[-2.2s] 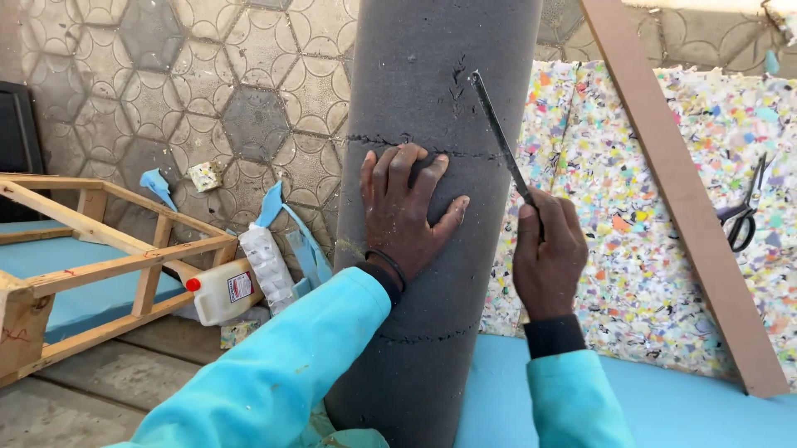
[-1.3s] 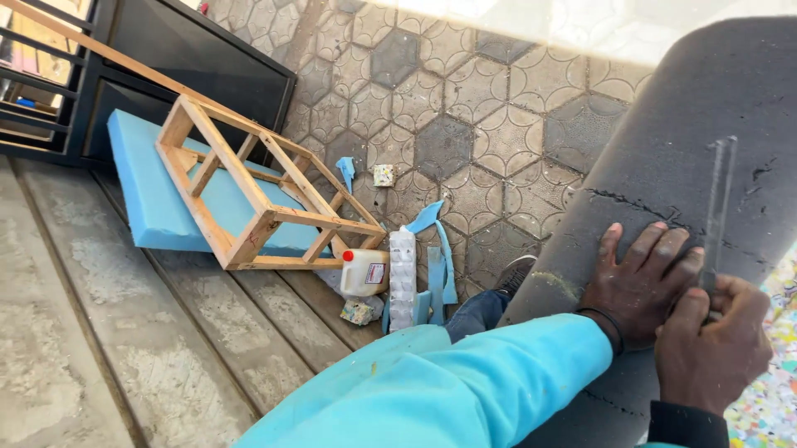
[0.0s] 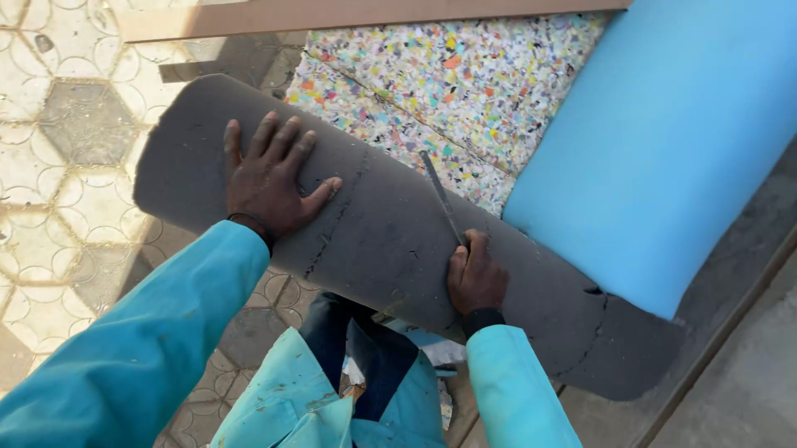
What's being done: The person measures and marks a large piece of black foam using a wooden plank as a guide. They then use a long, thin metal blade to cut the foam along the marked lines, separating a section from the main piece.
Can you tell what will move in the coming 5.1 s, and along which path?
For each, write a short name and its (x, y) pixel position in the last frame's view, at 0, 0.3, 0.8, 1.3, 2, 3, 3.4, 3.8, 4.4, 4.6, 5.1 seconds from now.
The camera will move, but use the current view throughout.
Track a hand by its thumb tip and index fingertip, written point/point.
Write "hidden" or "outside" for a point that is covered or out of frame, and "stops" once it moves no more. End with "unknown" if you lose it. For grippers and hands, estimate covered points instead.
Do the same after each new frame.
long thin metal blade: (445, 203) (442, 198) (357, 241) (360, 232) (352, 243) (349, 219) (312, 286) (331, 309) (386, 190) (393, 171) (387, 147)
large black foam sheet: (398, 236) (396, 238) (422, 261) (409, 258) (407, 255) (404, 254) (406, 248) (413, 251) (421, 243) (416, 237) (422, 243)
left hand: (337, 185)/(312, 137) (334, 175)/(311, 130) (340, 170)/(314, 125) (347, 176)/(320, 126) (339, 190)/(337, 143) (339, 183)/(338, 145) (340, 185)/(339, 143) (339, 190)/(350, 151) (346, 145)/(354, 126) (348, 146)/(352, 135) (357, 150)/(357, 150)
right hand: (463, 251)/(466, 238) (461, 245)/(464, 232) (356, 292)/(363, 274) (330, 281)/(342, 269) (317, 309)/(320, 306) (317, 279)/(317, 278) (287, 330)/(287, 332) (294, 370)/(304, 365) (364, 248)/(386, 215) (377, 223)/(394, 192) (389, 172)/(390, 158)

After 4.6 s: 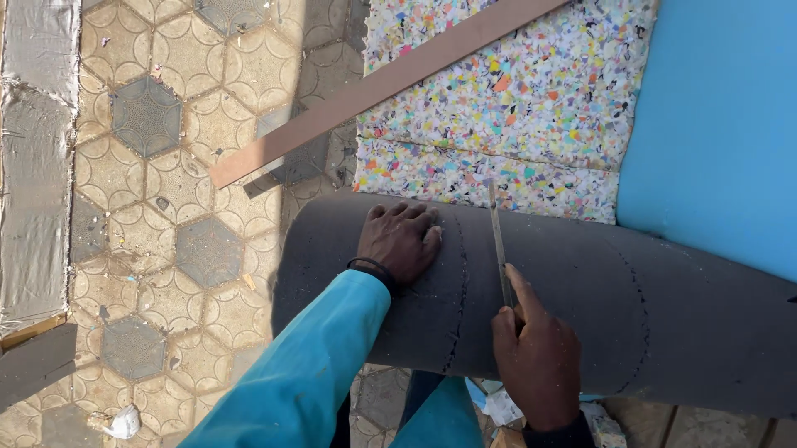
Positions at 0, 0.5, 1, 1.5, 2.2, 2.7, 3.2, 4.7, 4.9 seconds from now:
long thin metal blade: (499, 246) (476, 210) (453, 209) (453, 210) (449, 220) (452, 220) (449, 220) (456, 213) (455, 212)
large black foam sheet: (542, 299) (543, 291) (531, 276) (533, 284) (536, 284) (537, 282) (531, 283) (514, 269) (509, 271)
right hand: (502, 308)/(508, 267) (489, 238)/(482, 219) (465, 224)/(460, 218) (466, 228)/(460, 218) (457, 248)/(459, 255) (463, 249)/(465, 235) (448, 240)/(459, 239) (462, 220)/(469, 226) (462, 215)/(465, 225)

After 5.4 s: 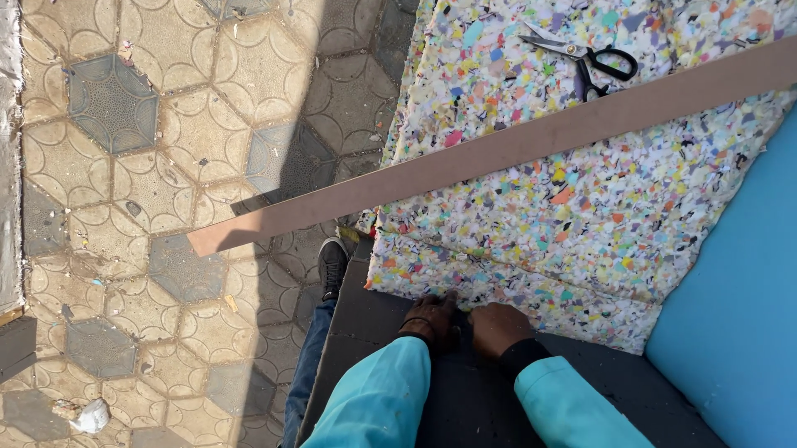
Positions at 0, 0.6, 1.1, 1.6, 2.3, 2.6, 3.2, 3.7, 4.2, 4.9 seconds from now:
long thin metal blade: (464, 315) (466, 319) (467, 317) (468, 332) (468, 322) (460, 310) (469, 314) (461, 310) (466, 316) (486, 348)
large black foam sheet: (517, 398) (512, 394) (516, 403) (522, 400) (522, 405) (519, 404) (518, 400) (517, 407) (525, 435) outside
left hand: (456, 332)/(456, 295) (458, 279)/(450, 293) (454, 280)/(451, 288) (455, 285)/(460, 272) (453, 264)/(459, 274) (454, 267)/(456, 279) (442, 267)/(452, 275) (457, 270)/(457, 279) (449, 325)/(435, 303) outside/(419, 388)
right hand: (478, 330)/(477, 330) (466, 338)/(471, 338) (474, 328)/(475, 334) (478, 369)/(474, 353) (474, 347)/(470, 331) (461, 316)/(469, 320) (473, 327)/(476, 328) (470, 320)/(473, 328) (478, 327)/(472, 331) (494, 357)/(482, 339)

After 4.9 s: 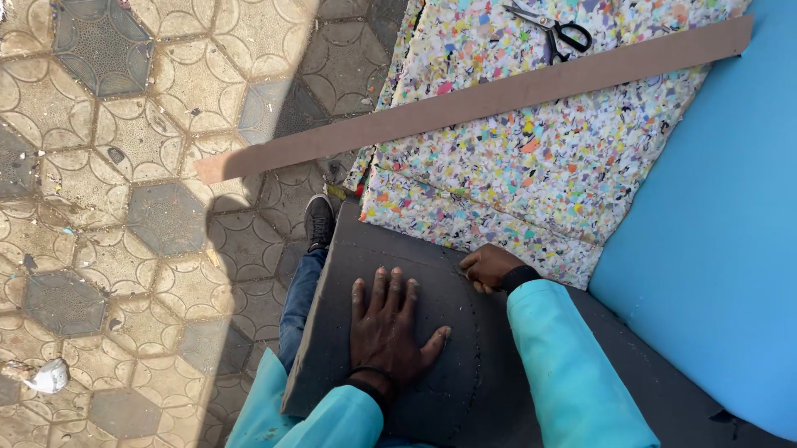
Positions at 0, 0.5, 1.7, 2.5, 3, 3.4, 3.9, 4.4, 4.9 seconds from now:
long thin metal blade: (462, 273) (472, 289) (478, 337) (474, 405) (455, 409) outside (555, 403) (539, 337) (530, 328)
large black foam sheet: (504, 355) (518, 372) (523, 402) (536, 398) (548, 401) (554, 400) (547, 402) (549, 400) (555, 399)
left hand: (447, 332)/(413, 281) (450, 331)/(413, 284) (443, 326)/(411, 280) (443, 319)/(407, 270) (442, 313)/(408, 267) (443, 309)/(406, 272) (442, 308)/(410, 264) stops
right hand: (469, 278)/(459, 268) (483, 295)/(475, 283) (487, 346)/(474, 326) (482, 445)/(480, 405) outside/(458, 435) outside outside/(550, 438) (516, 389)/(528, 364) (509, 385)/(518, 358)

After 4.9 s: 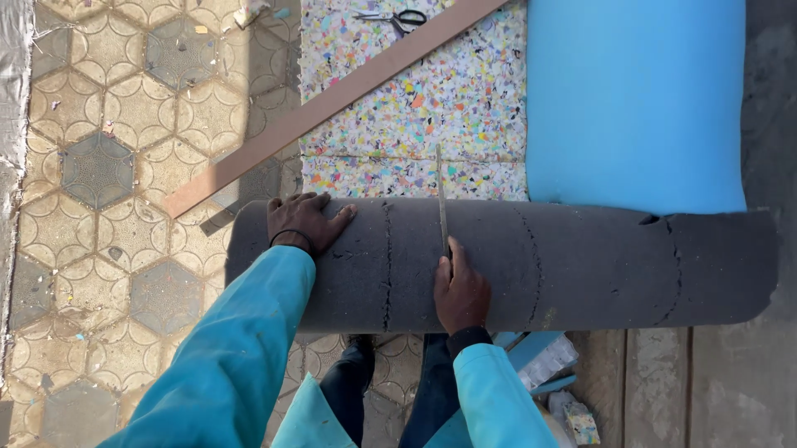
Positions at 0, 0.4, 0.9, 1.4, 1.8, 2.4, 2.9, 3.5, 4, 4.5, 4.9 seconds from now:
long thin metal blade: (442, 204) (430, 213) (525, 226) (525, 233) (537, 228) (525, 196) (492, 192) (479, 204) (478, 205) (470, 214) (470, 230)
large black foam sheet: (501, 266) (491, 267) (489, 271) (498, 262) (489, 263) (476, 270) (450, 298) (428, 310) (427, 307) stops
left hand: (357, 205)/(331, 196) (414, 192)/(379, 197) (476, 225)/(431, 205) (479, 225)/(434, 202) (481, 225)/(444, 205) (474, 207)/(453, 205) (460, 219)/(453, 227) (453, 231)/(451, 235) (458, 224)/(454, 228) stops
right hand: (447, 262)/(449, 240) (446, 255)/(440, 238) (541, 262)/(534, 235) (541, 268)/(538, 239) (567, 263)/(552, 237) (557, 214)/(536, 201) (519, 199)/(508, 200) (501, 214)/(489, 217) (496, 216)/(488, 218) (477, 220)/(476, 224) (479, 233)/(476, 235)

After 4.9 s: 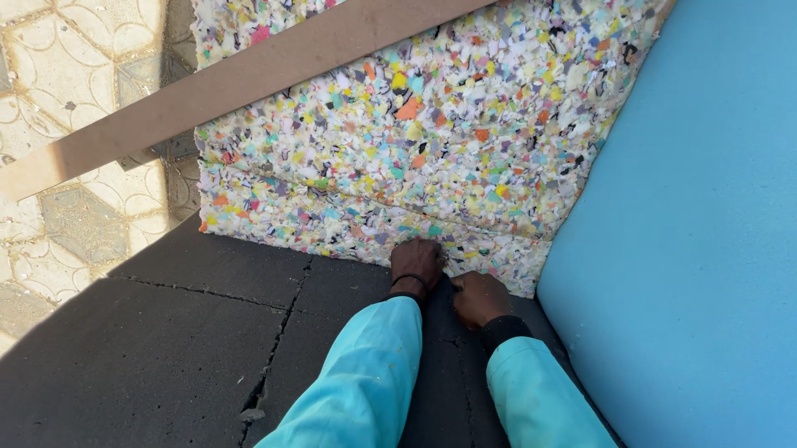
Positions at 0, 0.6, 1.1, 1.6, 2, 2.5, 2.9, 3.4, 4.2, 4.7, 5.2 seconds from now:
long thin metal blade: (450, 279) (451, 284) (454, 278) (466, 292) (463, 301) (470, 308) (481, 337) (487, 373) outside outside outside
large black foam sheet: (361, 367) (371, 365) (370, 358) (370, 369) (390, 436) outside outside outside outside outside outside
left hand: (436, 260)/(430, 262) (437, 258)/(430, 269) (434, 258)/(435, 251) (437, 294)/(428, 288) outside/(394, 372) outside/(395, 367) outside/(396, 372) outside/(394, 372) outside/(390, 370) (433, 437)/(390, 359) (415, 433)/(379, 356)
right hand: (458, 292)/(455, 285) (455, 292)/(459, 289) (461, 285)/(459, 294) (471, 295)/(465, 299) (472, 299)/(470, 315) (481, 311)/(477, 305) (486, 342)/(479, 327) (496, 385)/(494, 358) outside outside outside

